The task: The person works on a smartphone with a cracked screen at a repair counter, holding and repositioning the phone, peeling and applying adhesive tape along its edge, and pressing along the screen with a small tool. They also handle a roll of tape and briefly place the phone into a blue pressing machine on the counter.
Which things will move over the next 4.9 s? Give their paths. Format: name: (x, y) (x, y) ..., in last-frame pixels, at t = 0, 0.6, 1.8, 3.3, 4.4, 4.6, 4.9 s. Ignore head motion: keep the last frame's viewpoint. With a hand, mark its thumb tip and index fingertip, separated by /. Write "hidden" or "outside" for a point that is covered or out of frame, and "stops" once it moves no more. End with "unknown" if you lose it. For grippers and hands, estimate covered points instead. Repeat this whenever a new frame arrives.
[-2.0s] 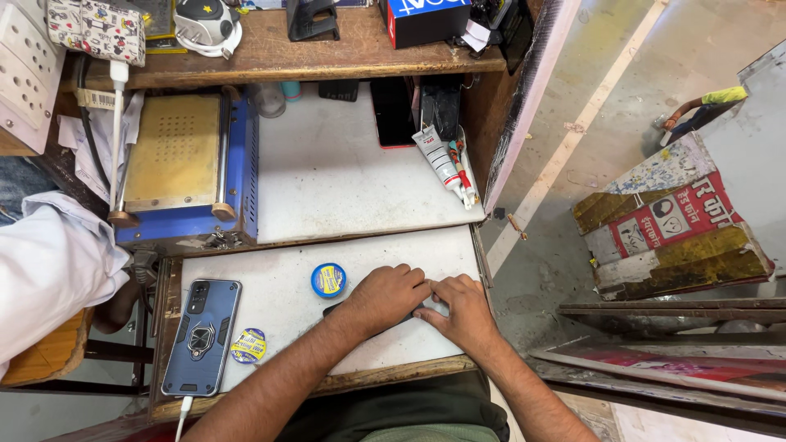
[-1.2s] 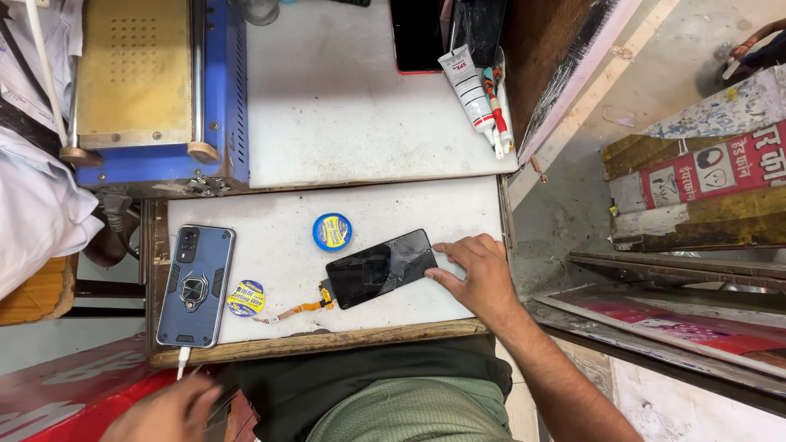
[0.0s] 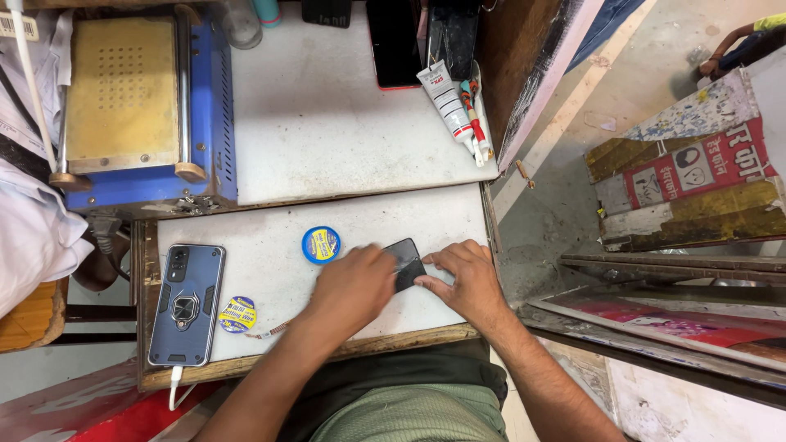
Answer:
left hand: (391, 279)/(386, 271) (204, 397)/(204, 381) (358, 256)/(372, 247) (361, 253)/(361, 242) stops
right hand: (418, 287)/(429, 264) (425, 286)/(434, 264) (427, 284)/(444, 269) (428, 292)/(426, 265) (422, 282)/(423, 278) (426, 276)/(424, 263) (397, 272)/(397, 265)

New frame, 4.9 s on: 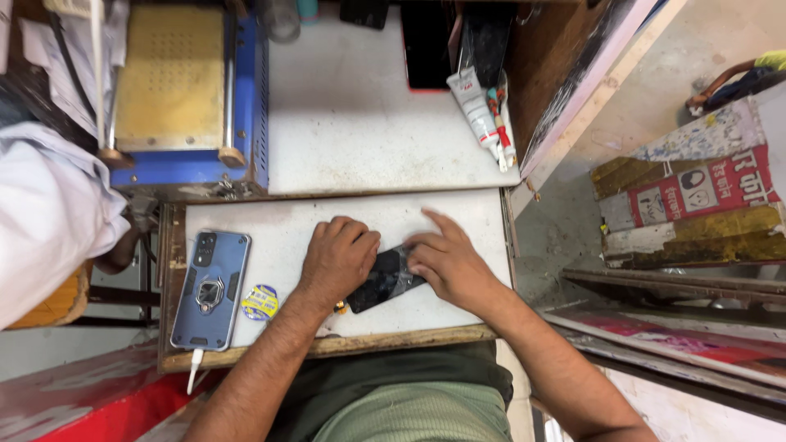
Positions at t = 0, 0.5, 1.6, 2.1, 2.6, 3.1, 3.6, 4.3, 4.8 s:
left hand: (376, 247)/(376, 238) (374, 241)/(376, 232) (376, 239)/(376, 230) (366, 255)/(380, 243) (364, 252)/(372, 254) (361, 250)/(367, 252) (362, 247)/(369, 241) (357, 255)/(370, 250) (360, 256)/(370, 252)
right hand: (412, 269)/(413, 263) (461, 250)/(461, 253) (414, 280)/(426, 243) (426, 283)/(441, 258) (426, 289)/(444, 264) (423, 288)/(442, 269) (422, 284)/(444, 275) (423, 288)/(445, 277) (425, 290)/(450, 282)

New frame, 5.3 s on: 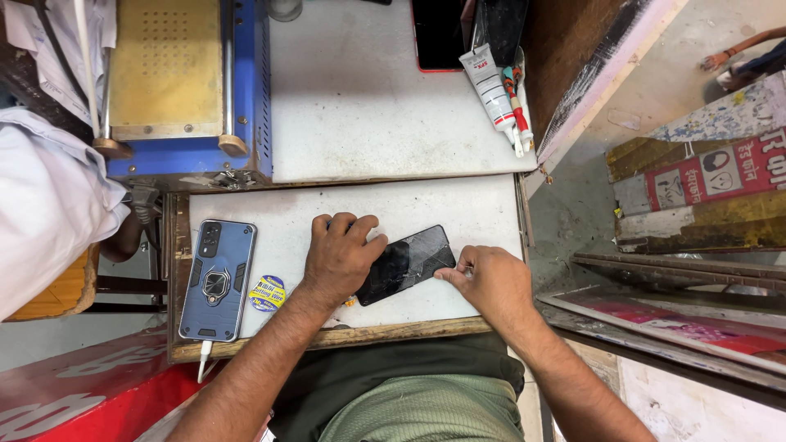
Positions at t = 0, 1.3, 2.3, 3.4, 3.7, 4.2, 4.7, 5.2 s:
left hand: (369, 243)/(377, 241) (365, 239)/(369, 240) (358, 237)/(368, 234) (374, 266)/(377, 246) (376, 267)/(380, 246) (377, 267)/(380, 247) (371, 267)/(376, 248) (357, 283)/(383, 238)
right hand: (438, 279)/(466, 274) (433, 277)/(461, 272) (429, 272)/(464, 272) (493, 232)/(483, 242) (444, 272)/(456, 248) (447, 263)/(457, 275) (423, 282)/(425, 241) (433, 272)/(429, 239)

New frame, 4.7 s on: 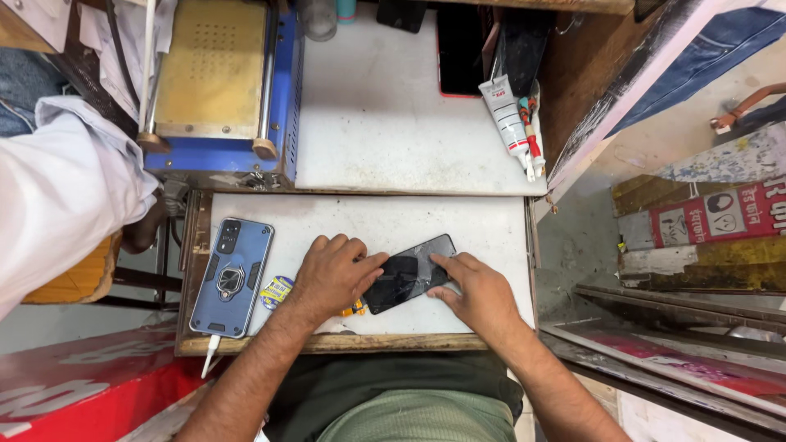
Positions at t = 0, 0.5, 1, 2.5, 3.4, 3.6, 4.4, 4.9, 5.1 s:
cracked black phone screen with orange flex cable: (408, 274) (408, 271) (410, 269) (407, 268) (405, 266) (403, 263) (409, 262) (416, 259) (416, 257)
left hand: (377, 277)/(383, 259) (362, 292)/(391, 250) (363, 288)/(382, 254) (365, 286)/(368, 259) (360, 282)/(356, 257) (360, 269)/(355, 237) (415, 290)/(405, 247) (417, 287)/(408, 237) (419, 284)/(412, 235)
right hand: (427, 297)/(432, 256) (438, 287)/(436, 254) (439, 279)/(434, 252) (438, 277)/(460, 269) (435, 275)/(450, 266) (435, 274)/(449, 267) (440, 270)/(449, 270) (467, 296)/(471, 296) (471, 286)/(475, 276)

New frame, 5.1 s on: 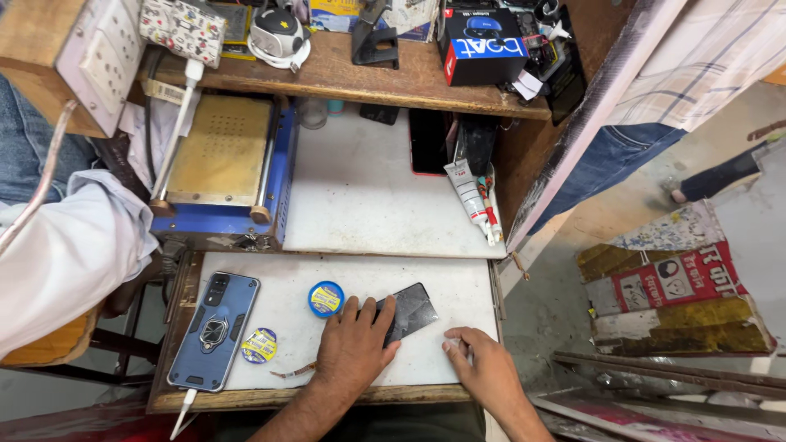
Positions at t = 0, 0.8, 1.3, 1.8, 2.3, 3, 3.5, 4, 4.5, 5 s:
round blue spool with yellow label: (325, 298) (325, 298) (325, 298) (336, 292) (367, 345) (350, 330) (323, 323) (313, 327) (307, 324) hidden
left hand: (396, 347)/(389, 297) (399, 342)/(385, 301) (396, 340)/(382, 297) (353, 314)/(356, 280) (378, 362)/(379, 343) (353, 349)/(364, 328) (334, 334)/(339, 307) (321, 340)/(323, 311) (308, 350)/(316, 317) (358, 315)/(386, 279)
right hand: (447, 349)/(451, 338) (432, 341)/(446, 351) (443, 363)/(457, 371) (417, 340)/(428, 323) (404, 318)/(418, 286) (397, 349)/(411, 287) (399, 350)/(412, 285) (439, 311)/(440, 295) (491, 276)/(488, 268) (414, 284)/(436, 278)

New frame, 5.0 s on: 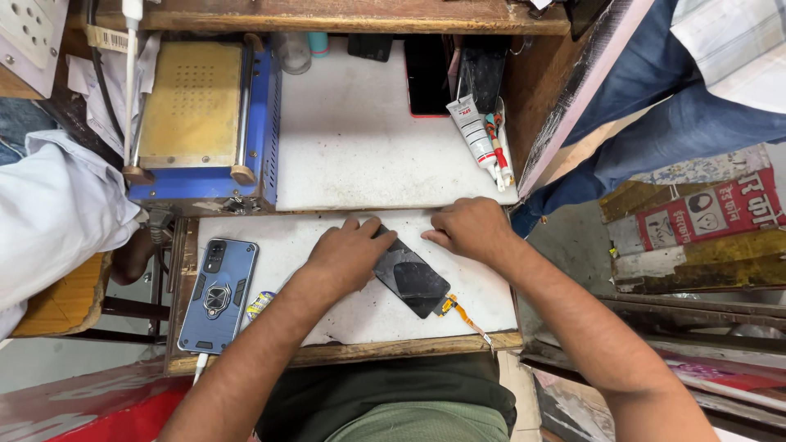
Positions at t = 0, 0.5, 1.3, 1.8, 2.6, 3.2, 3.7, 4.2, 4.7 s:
round blue spool with yellow label: hidden hidden (347, 292) (347, 292) (347, 292) (347, 292) (333, 294) (371, 392) hidden
left hand: (367, 270)/(392, 232) (367, 263)/(396, 243) (364, 268)/(396, 245) (381, 285)/(392, 243) (368, 268)/(405, 243) (385, 279)/(402, 236) (361, 313)/(358, 286) (391, 414)/(389, 384) (343, 332)/(342, 300)
right hand: (422, 235)/(444, 228) (416, 236)/(443, 226) (517, 280)/(552, 291) (536, 261)/(536, 277) (449, 227)/(471, 219) (466, 276)/(479, 264) (416, 315)/(442, 261) (419, 316)/(444, 258) (422, 307)/(437, 258)

